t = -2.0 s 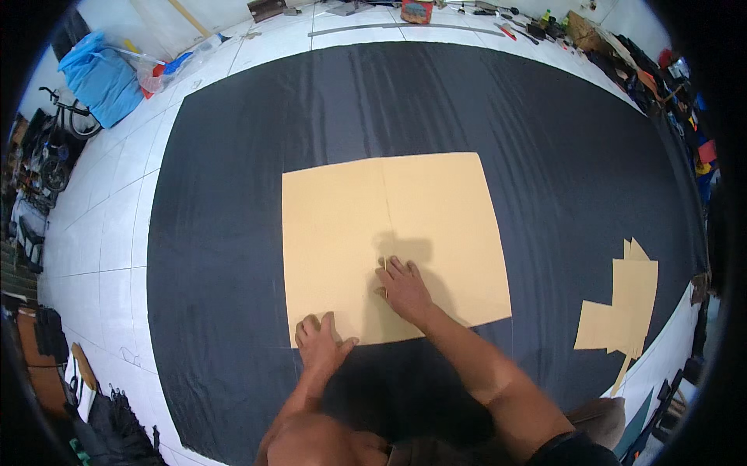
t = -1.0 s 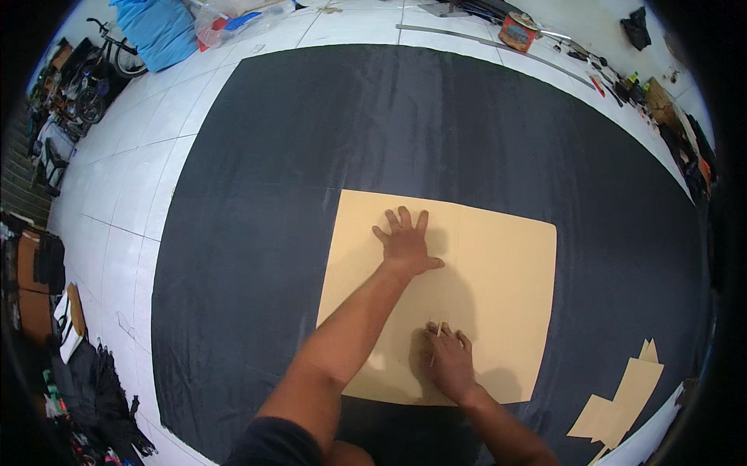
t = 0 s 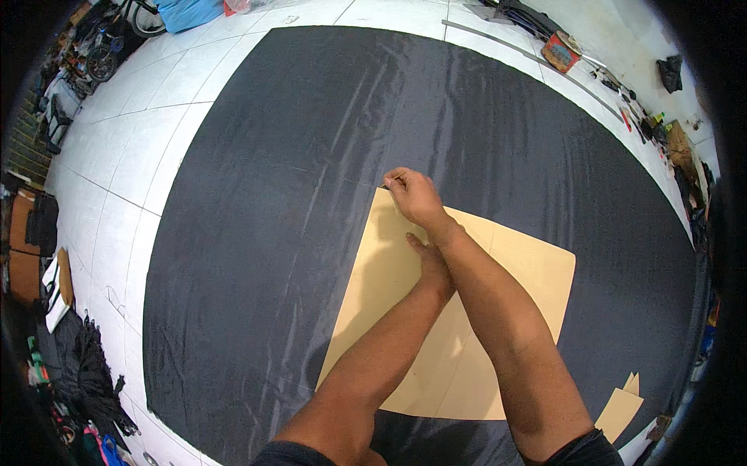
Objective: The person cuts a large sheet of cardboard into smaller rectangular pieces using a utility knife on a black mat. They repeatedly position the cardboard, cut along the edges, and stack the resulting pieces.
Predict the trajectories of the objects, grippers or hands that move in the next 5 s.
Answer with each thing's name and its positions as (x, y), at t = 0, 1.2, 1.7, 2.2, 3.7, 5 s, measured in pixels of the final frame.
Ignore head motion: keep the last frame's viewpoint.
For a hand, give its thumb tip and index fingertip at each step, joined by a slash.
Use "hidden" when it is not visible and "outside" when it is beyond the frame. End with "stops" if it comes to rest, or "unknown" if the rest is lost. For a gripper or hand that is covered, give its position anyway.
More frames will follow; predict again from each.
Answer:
thin yellow marking pencil: (392, 182) (420, 190) (476, 207) (503, 218) (553, 235) (574, 273)
left hand: (467, 259)/(455, 227) (464, 280)/(452, 228) (462, 280)/(453, 224) (457, 276)/(478, 232) (470, 286)/(487, 237) (470, 286)/(490, 238)
right hand: (388, 179)/(388, 178) (420, 187)/(421, 185) (480, 207)/(479, 206) (504, 216)/(503, 217) (556, 234)/(555, 234) (575, 270)/(574, 270)

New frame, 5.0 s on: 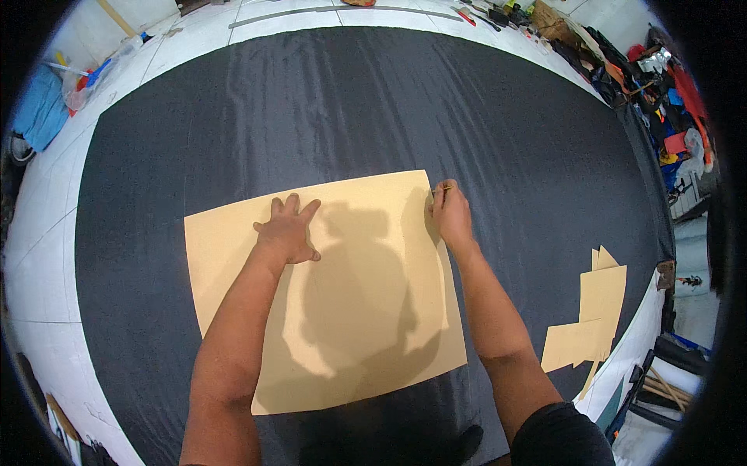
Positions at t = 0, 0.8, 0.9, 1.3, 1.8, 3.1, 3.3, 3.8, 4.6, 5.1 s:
large tan cardboard sheet: (323, 290) (323, 290) (323, 290) (323, 290) (323, 290) (323, 290) (323, 290) (323, 290) (268, 161) (265, 153)
thin yellow marking pencil: (441, 190) (456, 243) (460, 263) (465, 293) (471, 338) (471, 371) (471, 364) (486, 366) (588, 372) (477, 263)
left hand: (314, 260)/(315, 205) (311, 259)/(315, 200) (308, 260)/(313, 200) (306, 259)/(310, 199) (304, 259)/(309, 198) (296, 257)/(305, 197) (298, 255)/(307, 196) (320, 377)/(317, 342) (276, 248)/(260, 221) (269, 253)/(254, 218)
right hand: (439, 186)/(441, 187) (454, 240)/(454, 238) (456, 262)/(455, 260) (462, 293)/(462, 289) (469, 337)/(468, 334) (471, 368)/(470, 367) (468, 365)/(468, 361) (494, 365)/(485, 359) (580, 393)/(580, 383) (475, 276)/(477, 274)

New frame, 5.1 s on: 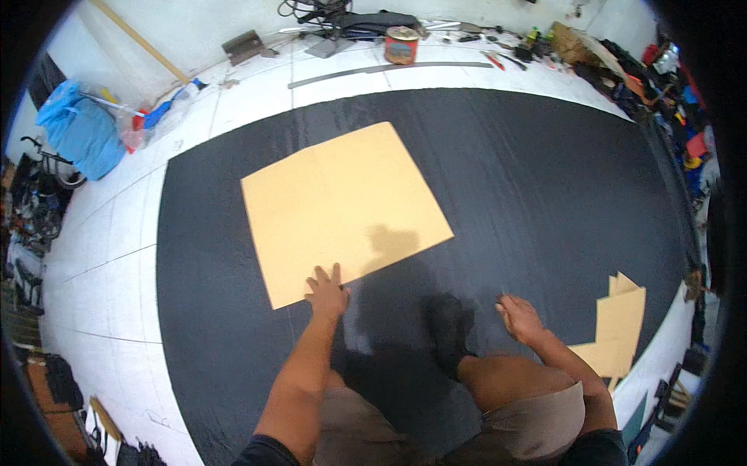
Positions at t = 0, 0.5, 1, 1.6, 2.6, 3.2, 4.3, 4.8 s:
large tan cardboard sheet: (338, 210) (352, 197) (357, 198) (358, 192) (359, 189) (366, 191) (360, 188) (360, 189)
thin yellow marking pencil: (502, 298) (422, 248) (431, 250) (432, 249) (435, 252) (434, 248) (441, 252) (447, 251)
left hand: (348, 291)/(335, 265) (361, 272)/(349, 257) (361, 267)/(344, 252) (340, 265)/(316, 253) (333, 264)/(310, 254) (330, 268)/(304, 254) (339, 265)/(309, 254) (345, 263)/(316, 252)
right hand: (500, 308)/(502, 306) (421, 260)/(415, 250) (429, 264)/(420, 253) (429, 263)/(422, 252) (433, 264)/(426, 250) (425, 264)/(425, 246) (434, 265)/(433, 250) (441, 261)/(441, 247)

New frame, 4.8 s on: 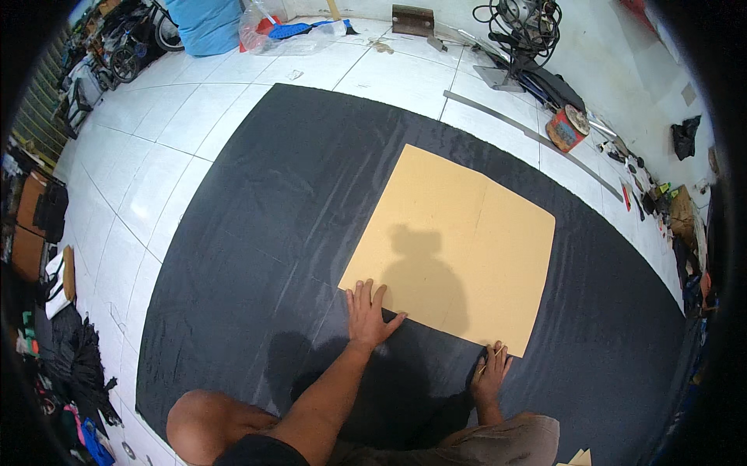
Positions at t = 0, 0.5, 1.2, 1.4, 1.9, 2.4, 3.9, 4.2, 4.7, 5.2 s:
thin yellow marking pencil: (493, 355) (494, 356) (494, 357) (496, 356) (489, 343) (464, 328) (468, 333) (468, 340) (466, 347) hidden
left hand: (403, 314)/(382, 286) (404, 315)/(383, 286) (403, 314)/(383, 286) (401, 313)/(381, 285) (387, 311)/(369, 280) (384, 310)/(366, 279) (450, 241)/(440, 205) (457, 237)/(444, 198) (457, 242)/(446, 196) (455, 243)/(446, 196)
right hand: (482, 361)/(490, 348) (485, 361)/(493, 347) (486, 359)/(493, 346) (482, 360)/(490, 347) (472, 349)/(482, 338) (451, 338)/(458, 325) (455, 341)/(460, 328) (455, 349)/(460, 336) (453, 354)/(458, 342) unknown

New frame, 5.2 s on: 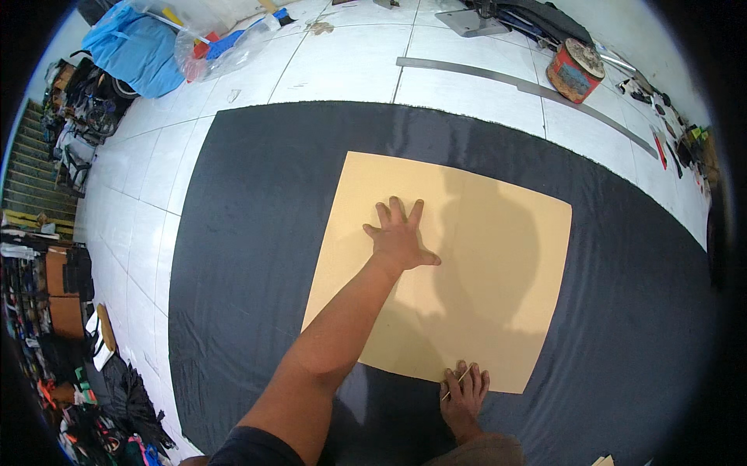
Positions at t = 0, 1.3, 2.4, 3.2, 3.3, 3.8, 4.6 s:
thin yellow marking pencil: hidden (374, 148) (403, 152) (487, 169) (477, 167) (536, 186) (573, 200)
left hand: (434, 266)/(417, 204) (436, 264)/(417, 207) (438, 268)/(428, 208) (434, 262)/(446, 204) (433, 262)/(450, 205) (430, 260)/(453, 206) (438, 275)/(461, 214)

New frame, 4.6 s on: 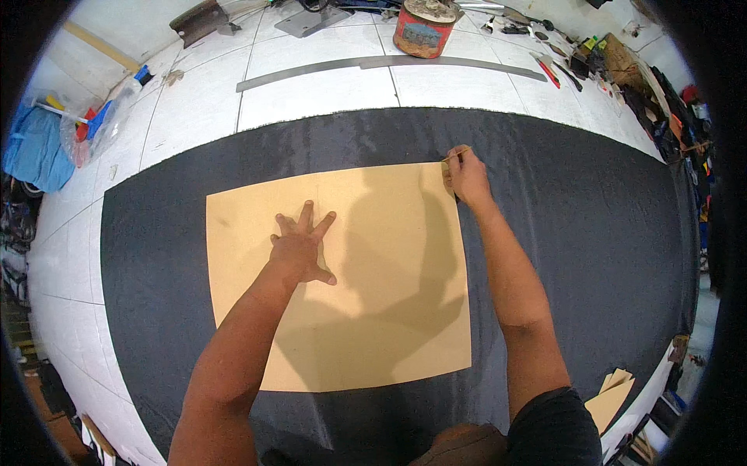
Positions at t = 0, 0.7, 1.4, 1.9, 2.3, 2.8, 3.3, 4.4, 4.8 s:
thin yellow marking pencil: (452, 156) (458, 157) (457, 191) (467, 252) (472, 301) (474, 357) (478, 369) (463, 322) (462, 318)
left hand: (328, 285)/(331, 216) (328, 285)/(331, 215) (325, 286)/(330, 214) (319, 284)/(326, 211) (314, 279)/(324, 206) (311, 275)/(324, 204) (312, 275)/(323, 202) (308, 271)/(309, 203) (289, 418)/(290, 381)
right hand: (449, 155)/(448, 155) (456, 153)/(457, 156) (460, 197)/(460, 192) (468, 250)/(467, 240) (473, 306)/(472, 294) (475, 362)/(474, 354) (475, 371)/(475, 364) (452, 333)/(465, 324) (433, 338)/(463, 325)

